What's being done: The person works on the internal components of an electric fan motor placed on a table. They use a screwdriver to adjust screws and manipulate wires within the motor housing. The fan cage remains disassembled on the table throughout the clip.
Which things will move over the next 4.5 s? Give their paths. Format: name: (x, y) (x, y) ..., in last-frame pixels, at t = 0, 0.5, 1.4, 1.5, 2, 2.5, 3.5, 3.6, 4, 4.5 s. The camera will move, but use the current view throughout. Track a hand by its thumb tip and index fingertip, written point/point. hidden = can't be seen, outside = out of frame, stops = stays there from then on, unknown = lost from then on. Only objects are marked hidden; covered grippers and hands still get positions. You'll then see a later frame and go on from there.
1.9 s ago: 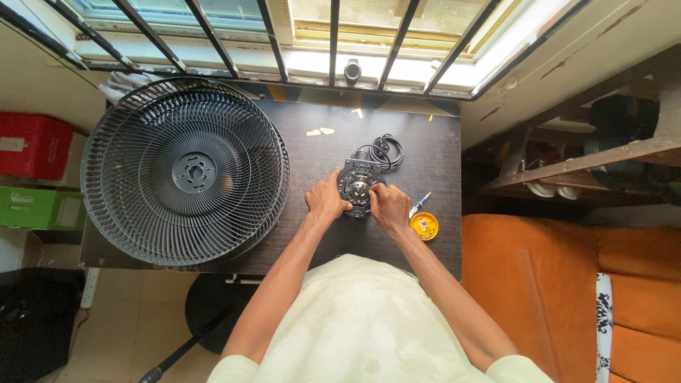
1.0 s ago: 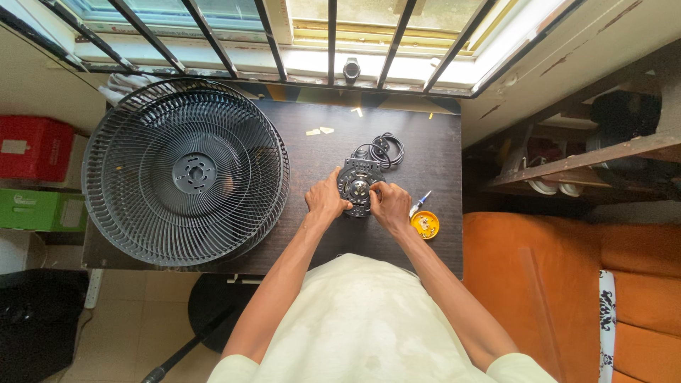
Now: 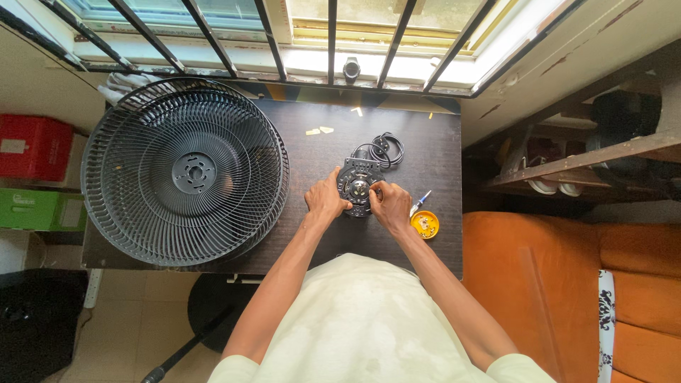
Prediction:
black-handled screwdriver: hidden hidden (401, 208) (401, 208) (409, 195) (387, 191) (392, 186) (392, 184) (382, 189) (377, 196)
left hand: (352, 207)/(336, 167) (352, 207)/(336, 167) (349, 204)/(334, 181) (350, 202)/(334, 176) (341, 204)/(333, 180) (355, 214)/(355, 203) (371, 207)/(369, 200) (370, 207)/(368, 201) stops
right hand: (372, 191)/(374, 189) (369, 186)/(377, 193) (399, 214)/(402, 220) (399, 210)/(399, 215) (406, 203)/(401, 197) (380, 195)/(381, 187) (383, 193)/(388, 187) (383, 192)/(387, 187) (376, 195)/(379, 189) (370, 201)/(377, 198)

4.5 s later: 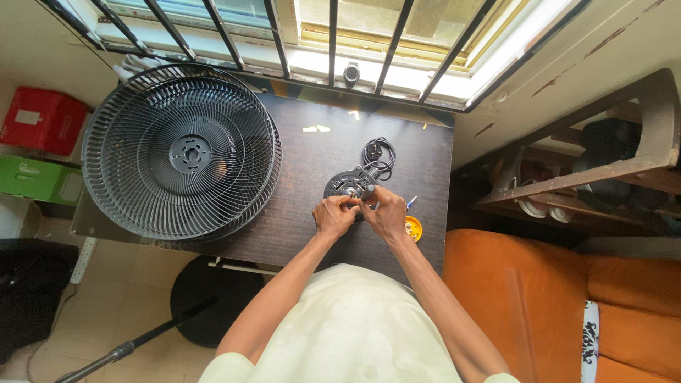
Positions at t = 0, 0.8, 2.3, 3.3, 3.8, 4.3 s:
left hand: (360, 208)/(355, 201) (359, 204)/(360, 201) (370, 217)/(353, 183) (354, 212)/(350, 182) stops
right hand: (359, 199)/(367, 196) (371, 200)/(358, 180) (365, 177)/(374, 167) (380, 185)/(379, 161) (377, 172)/(389, 164) (381, 176)/(387, 163)

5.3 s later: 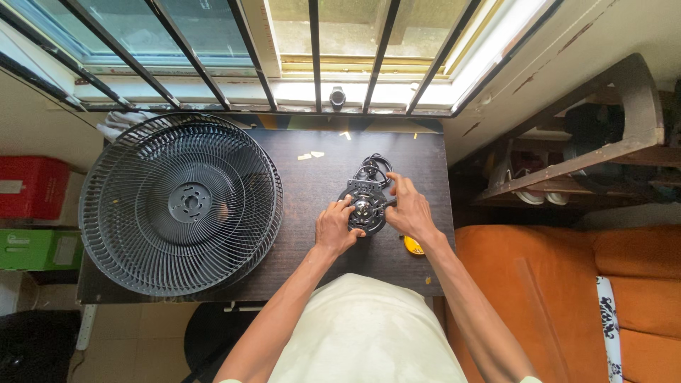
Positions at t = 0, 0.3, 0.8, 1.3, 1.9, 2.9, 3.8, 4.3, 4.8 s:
black-handled screwdriver: (389, 202) (389, 202) (389, 201) (390, 204) (421, 205) (379, 202) (377, 195) (383, 201) (383, 201)
left hand: (364, 236)/(353, 209) (364, 236)/(353, 209) (364, 236)/(354, 209) (364, 236)/(353, 209) (361, 233)/(352, 210) (363, 235)/(341, 198) (361, 246)/(358, 230) (365, 230)/(361, 220) (371, 228)/(360, 227)
right hand: (393, 206)/(390, 176) (385, 204)/(387, 182) (390, 204)/(390, 178) (384, 206)/(390, 199) (411, 201)/(410, 209) (364, 226)/(371, 221) (373, 193)/(378, 197) (415, 228)/(411, 224) (431, 246)/(430, 242)

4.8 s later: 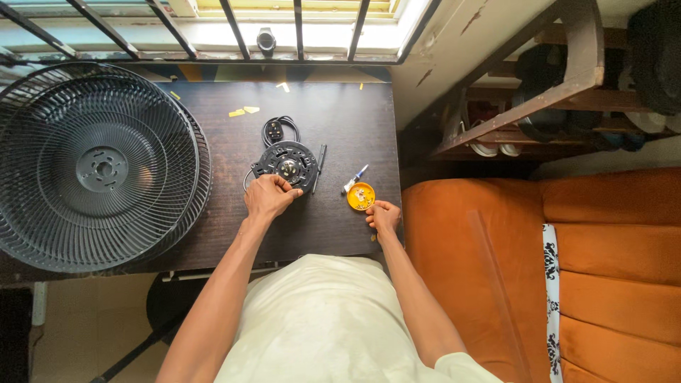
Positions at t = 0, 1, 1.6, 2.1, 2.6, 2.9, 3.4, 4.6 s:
black round fan motor: (287, 168) (280, 172) (270, 170) stops
small metal screw: hidden (345, 187) (302, 191) (291, 188) (290, 191) (294, 180) (290, 180) (288, 182)
left hand: (299, 193)/(288, 192) (295, 194)/(287, 192) (296, 192)/(298, 191) (289, 185)/(298, 187) (288, 189)/(294, 196) (276, 181)/(277, 175) (281, 207)/(262, 154) (276, 210)/(263, 156)
right hand: (373, 207)/(372, 203) (346, 185)/(343, 193) (304, 188)/(301, 198) (293, 187)/(293, 181) (290, 191)/(290, 186) (295, 179)/(297, 177) (292, 181)/(294, 180) (287, 183)/(291, 181)

